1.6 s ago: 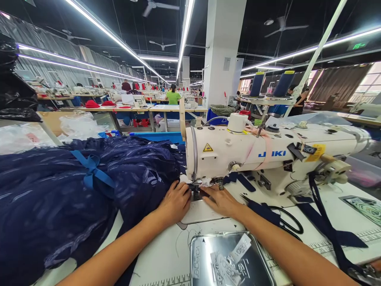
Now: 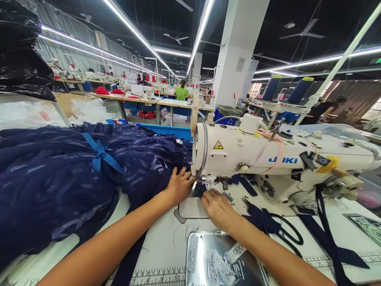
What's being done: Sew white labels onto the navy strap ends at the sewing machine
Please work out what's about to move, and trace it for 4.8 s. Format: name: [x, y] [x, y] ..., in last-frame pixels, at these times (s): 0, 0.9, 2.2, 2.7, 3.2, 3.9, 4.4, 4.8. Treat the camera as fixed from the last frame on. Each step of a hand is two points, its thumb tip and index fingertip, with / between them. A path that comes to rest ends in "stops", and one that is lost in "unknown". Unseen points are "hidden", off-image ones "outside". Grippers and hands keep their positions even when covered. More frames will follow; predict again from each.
bundle of navy straps tied with blue ribbon: [92, 179] [92, 179] [32, 200] outside [57, 202] [17, 203] outside [47, 195]
left hand: [189, 185]/[196, 181] [167, 244]/[181, 241] [48, 161]/[65, 156] [70, 282]/[98, 241] [99, 177]/[102, 168] [109, 184]/[141, 167] [108, 226]/[103, 240] [161, 241]/[162, 240]
right hand: [210, 202]/[205, 206] [219, 199]/[213, 202] [137, 185]/[144, 184] unknown

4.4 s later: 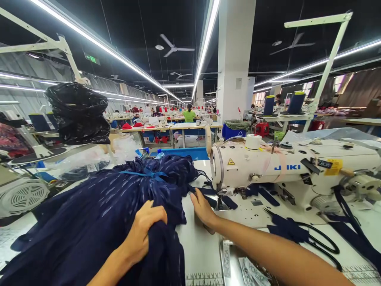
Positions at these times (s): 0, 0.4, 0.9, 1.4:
bundle of navy straps tied with blue ribbon: [119, 211] [129, 205] [127, 216] [133, 236]
left hand: [166, 225]/[163, 236] [199, 246]/[199, 244] [175, 247]/[187, 245] outside

